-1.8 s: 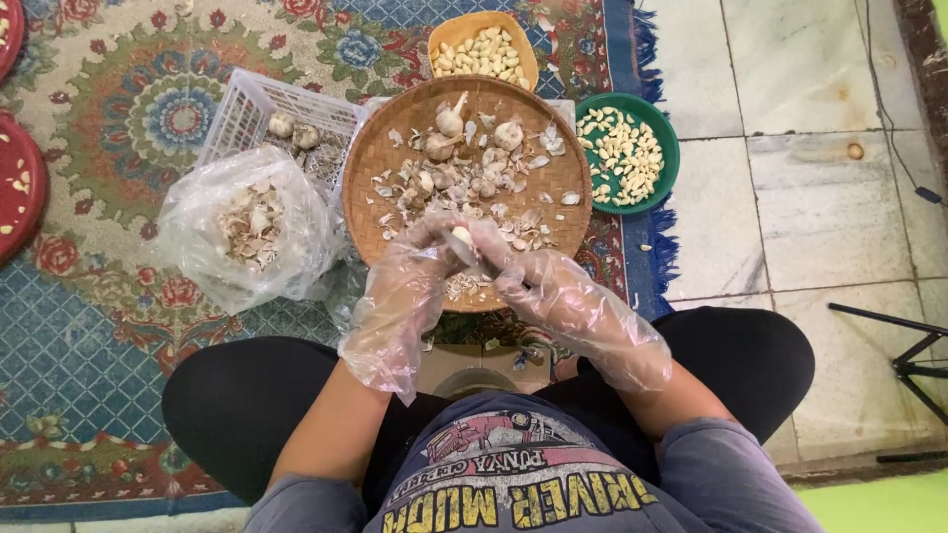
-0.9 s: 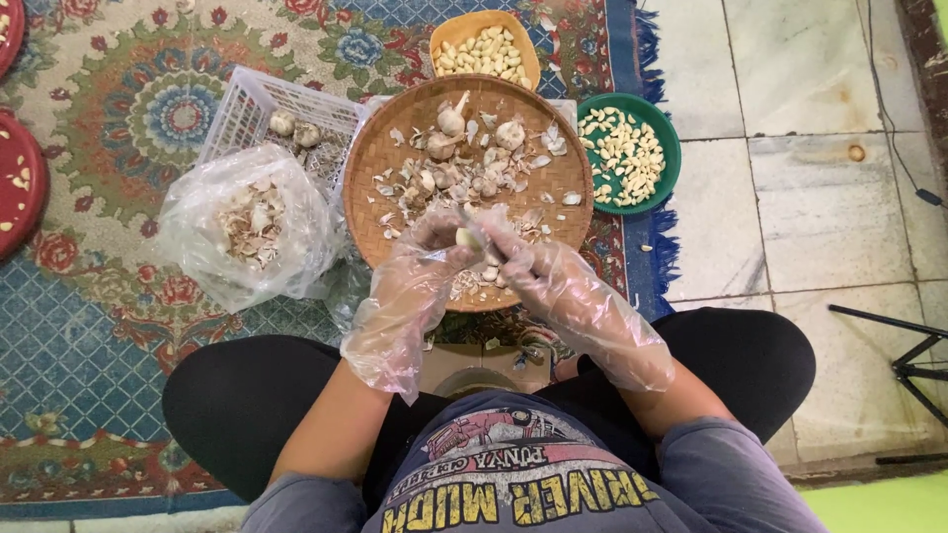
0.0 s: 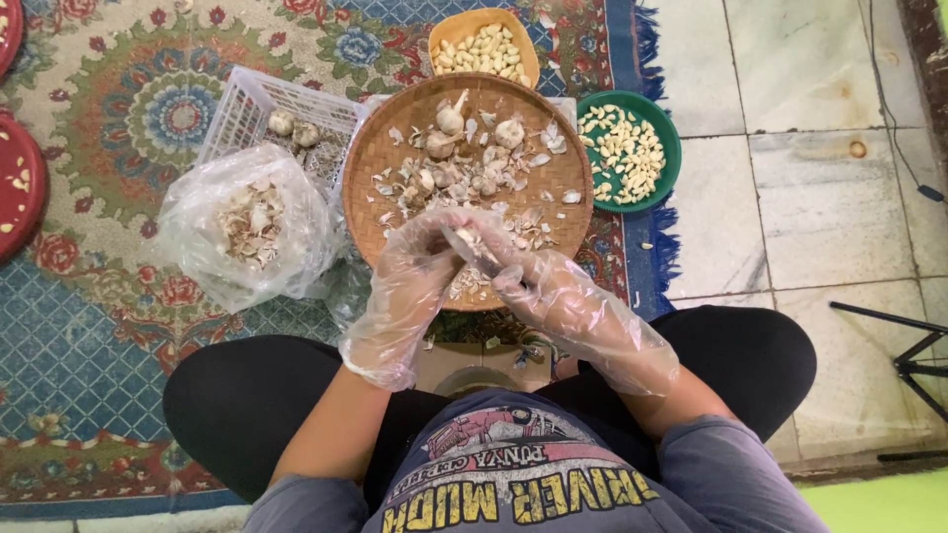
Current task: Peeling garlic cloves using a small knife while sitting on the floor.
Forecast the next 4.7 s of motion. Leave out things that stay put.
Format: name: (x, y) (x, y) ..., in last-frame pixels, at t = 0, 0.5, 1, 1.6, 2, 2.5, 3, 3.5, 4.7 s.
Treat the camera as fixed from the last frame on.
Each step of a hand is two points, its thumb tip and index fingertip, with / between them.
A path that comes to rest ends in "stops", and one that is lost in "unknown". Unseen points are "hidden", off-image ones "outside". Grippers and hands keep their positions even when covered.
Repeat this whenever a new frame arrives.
small knife with black handle: (470, 253) (474, 245) (474, 260) (469, 262) (471, 264) (471, 261) (491, 239) (490, 246) (463, 258)
left hand: (480, 254)/(466, 228) (478, 256)/(462, 225) (472, 255)/(467, 243) (474, 253)/(470, 239) (471, 251)/(470, 238) (481, 256)/(475, 234) (471, 251)/(464, 215) (462, 250)/(460, 224) (459, 241)/(466, 222)
right hand: (499, 272)/(475, 255) (510, 268)/(489, 270) (502, 284)/(470, 227) (487, 290)/(463, 242) (495, 292)/(469, 248) (493, 294)/(461, 249) (505, 267)/(480, 221) (520, 266)/(497, 233) (488, 286)/(473, 218)

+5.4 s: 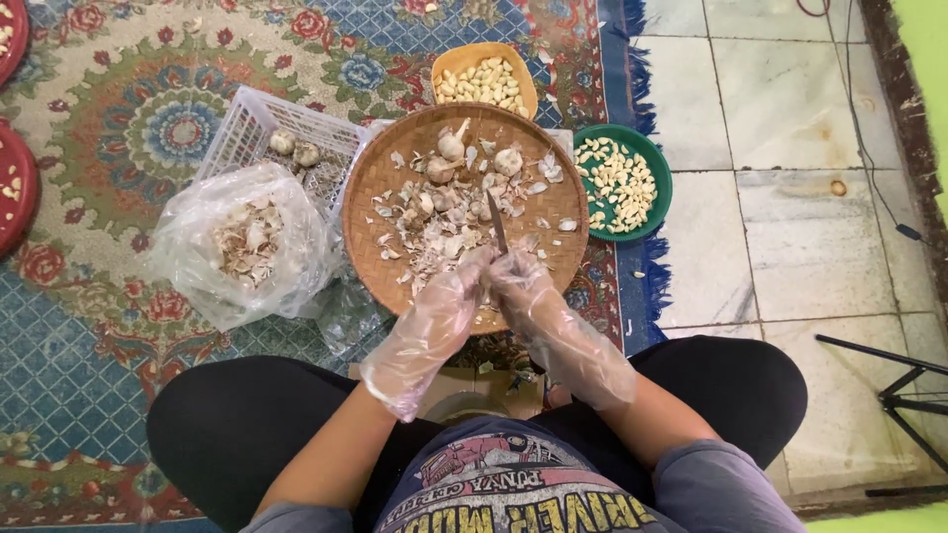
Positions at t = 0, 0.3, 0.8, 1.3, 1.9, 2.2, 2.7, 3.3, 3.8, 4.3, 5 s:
small knife with black handle: (499, 231) (520, 268) (569, 211) (535, 255) (487, 278) (489, 272) (517, 268) (516, 270) (507, 252) (498, 266) (518, 275)
garlic clove: (487, 266) (502, 267) (553, 181) hidden hidden hidden hidden hidden hidden hidden hidden
garlic clove: hidden hidden hidden hidden hidden hidden (503, 275) (488, 259) (485, 261) (488, 274) (504, 274)
left hand: (492, 274)/(500, 261) (475, 267)/(487, 256) (433, 241)/(454, 241) (376, 234)/(398, 273) (362, 236)/(384, 277) (379, 228)/(402, 268) (506, 275)/(504, 259) (494, 267)/(496, 253) (492, 259)/(493, 258) (497, 268)/(498, 273) (507, 266)/(511, 272)
right hand: (502, 255)/(497, 227) (521, 276)/(525, 261) (560, 193)/(560, 191) (529, 262)/(529, 264) (492, 305)/(486, 286) (486, 292)/(480, 291) (491, 286)/(497, 270) (496, 269)/(484, 251) (513, 286)/(509, 282) (516, 296)/(494, 269) (510, 290)/(506, 264)

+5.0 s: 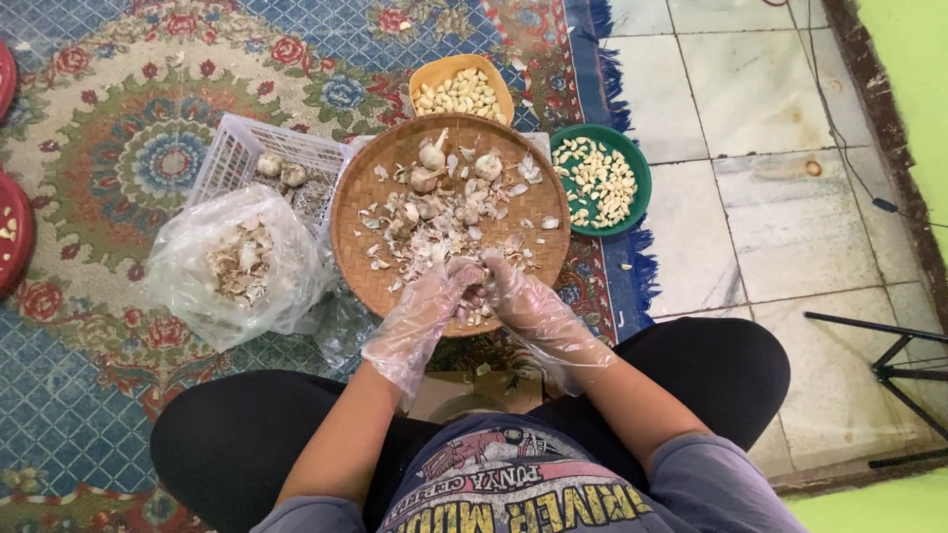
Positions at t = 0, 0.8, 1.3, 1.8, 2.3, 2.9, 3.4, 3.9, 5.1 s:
small knife with black handle: (487, 274) (458, 276) (446, 280) (471, 267) (465, 292) (443, 291) (450, 268) (500, 231) (460, 283)
garlic clove: (474, 274) (456, 263) (451, 269) (455, 280) (458, 276) (446, 284) (447, 290) (456, 283) (455, 271)
left hand: (476, 266)/(481, 272) (454, 271)/(455, 256) (453, 280)/(453, 265) (463, 281)/(467, 284) (447, 284)/(460, 278) (454, 295)/(456, 265) (449, 275)/(447, 258) (450, 280)/(467, 273) (449, 279)/(457, 270)
right hand: (480, 288)/(475, 264) (488, 293)/(457, 255) (475, 304)/(463, 267) (482, 293)/(467, 294) (490, 313)/(468, 275) (470, 312)/(446, 271) (469, 294)/(459, 289) (513, 260)/(499, 224) (480, 306)/(462, 270)

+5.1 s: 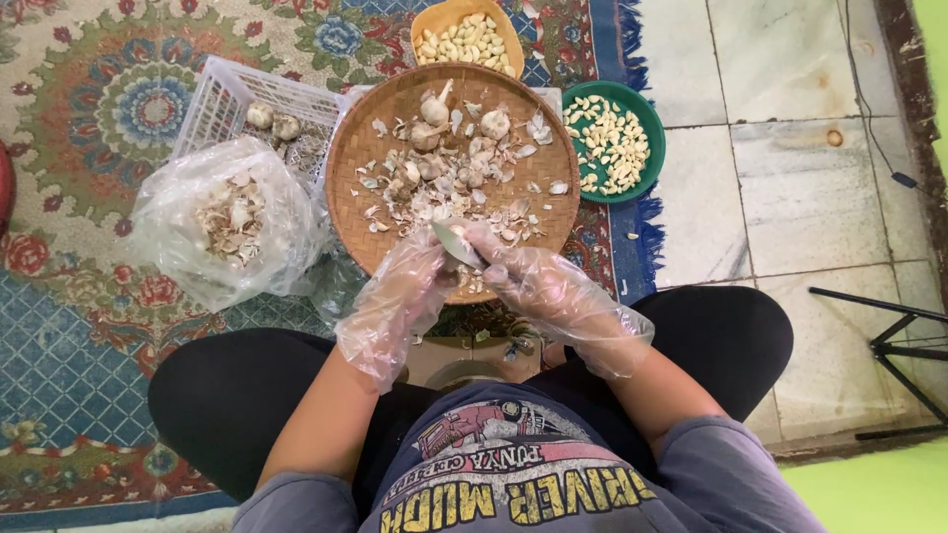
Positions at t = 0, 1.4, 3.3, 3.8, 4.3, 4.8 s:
small knife with black handle: (462, 249) (472, 232) (476, 237) (465, 238) (467, 223) (467, 234)
left hand: (451, 244)/(459, 234) (467, 242)/(480, 230) (467, 224)/(464, 208) (462, 247)/(463, 222) (468, 254)/(468, 229) (458, 247)/(453, 222)
right hand: (484, 274)/(464, 235) (501, 259)/(478, 238) (500, 259)/(479, 211) (478, 265)/(476, 243) (491, 255)/(478, 220) (489, 258)/(481, 201)

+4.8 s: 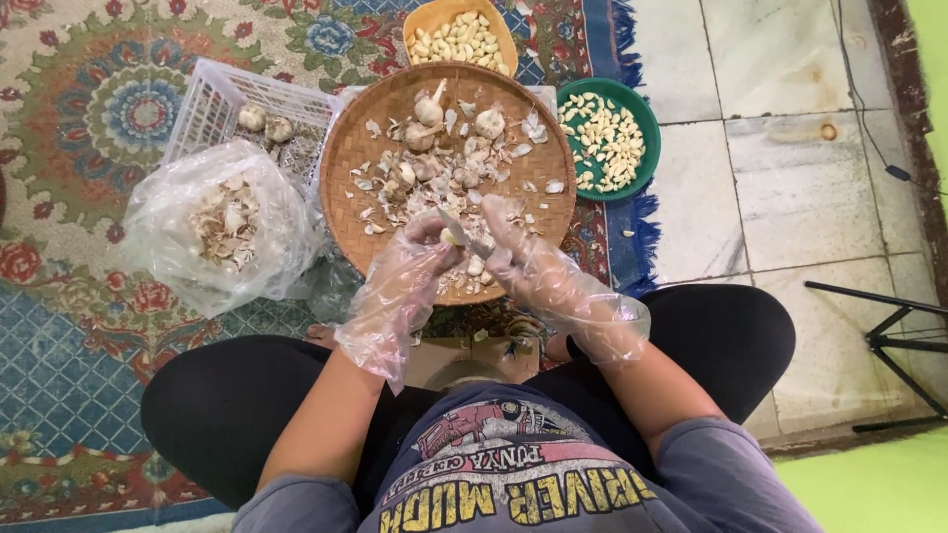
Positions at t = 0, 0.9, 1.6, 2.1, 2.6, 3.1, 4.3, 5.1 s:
small knife with black handle: (467, 238) (487, 237) (465, 234) (500, 197) (462, 251) (465, 251) (463, 258) (461, 268)
garlic clove: (450, 237) (462, 240) (465, 248) (470, 253) (459, 237) (464, 238) (458, 243) (456, 252)
right hand: (490, 262)/(481, 205) (501, 259)/(481, 216) (489, 263)/(470, 232) (513, 237)/(497, 221) (489, 276)/(466, 229) (495, 273)/(473, 224) (490, 282)/(466, 237) (490, 286)/(465, 238)

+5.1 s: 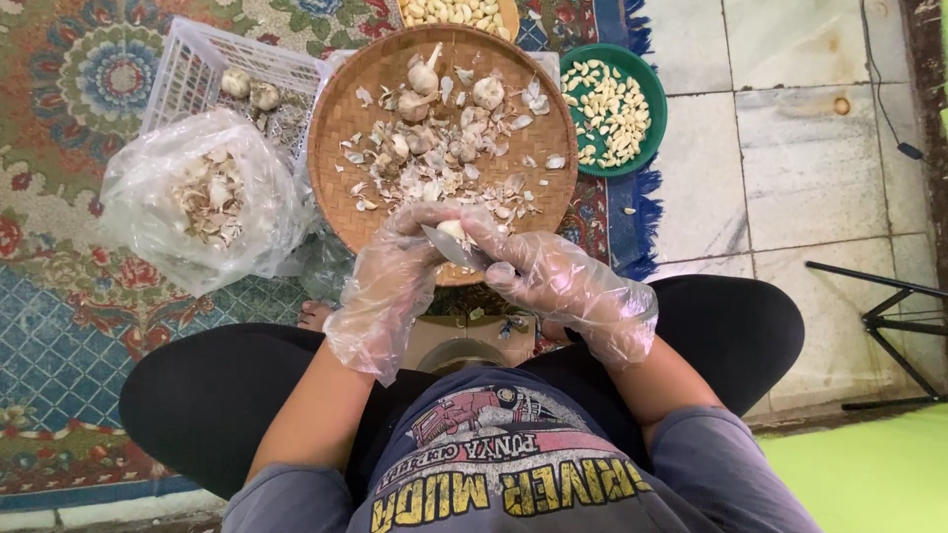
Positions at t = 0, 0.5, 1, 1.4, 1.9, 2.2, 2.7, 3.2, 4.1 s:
small knife with black handle: (458, 250) (468, 235) (480, 213) (457, 251) (459, 238) (470, 221) (502, 178) (451, 243) (465, 237)
garlic clove: (452, 231) (456, 233) (460, 233) (452, 230) (456, 231) (466, 240) (469, 247) (454, 221) (455, 214)
left hand: (461, 243)/(449, 219) (463, 242)/(453, 221) (464, 241)/(459, 218) (456, 233)/(451, 214) (464, 229)/(456, 212) (464, 252)/(454, 218) (470, 261)/(466, 228) (458, 228)/(444, 208) (455, 234)/(449, 202)
right hand: (489, 271)/(463, 217) (491, 264)/(464, 225) (507, 248)/(487, 202) (492, 277)/(465, 229) (471, 256)/(452, 217) (498, 251)/(478, 215) (516, 215)/(504, 186) (492, 267)/(466, 220) (494, 248)/(467, 198)

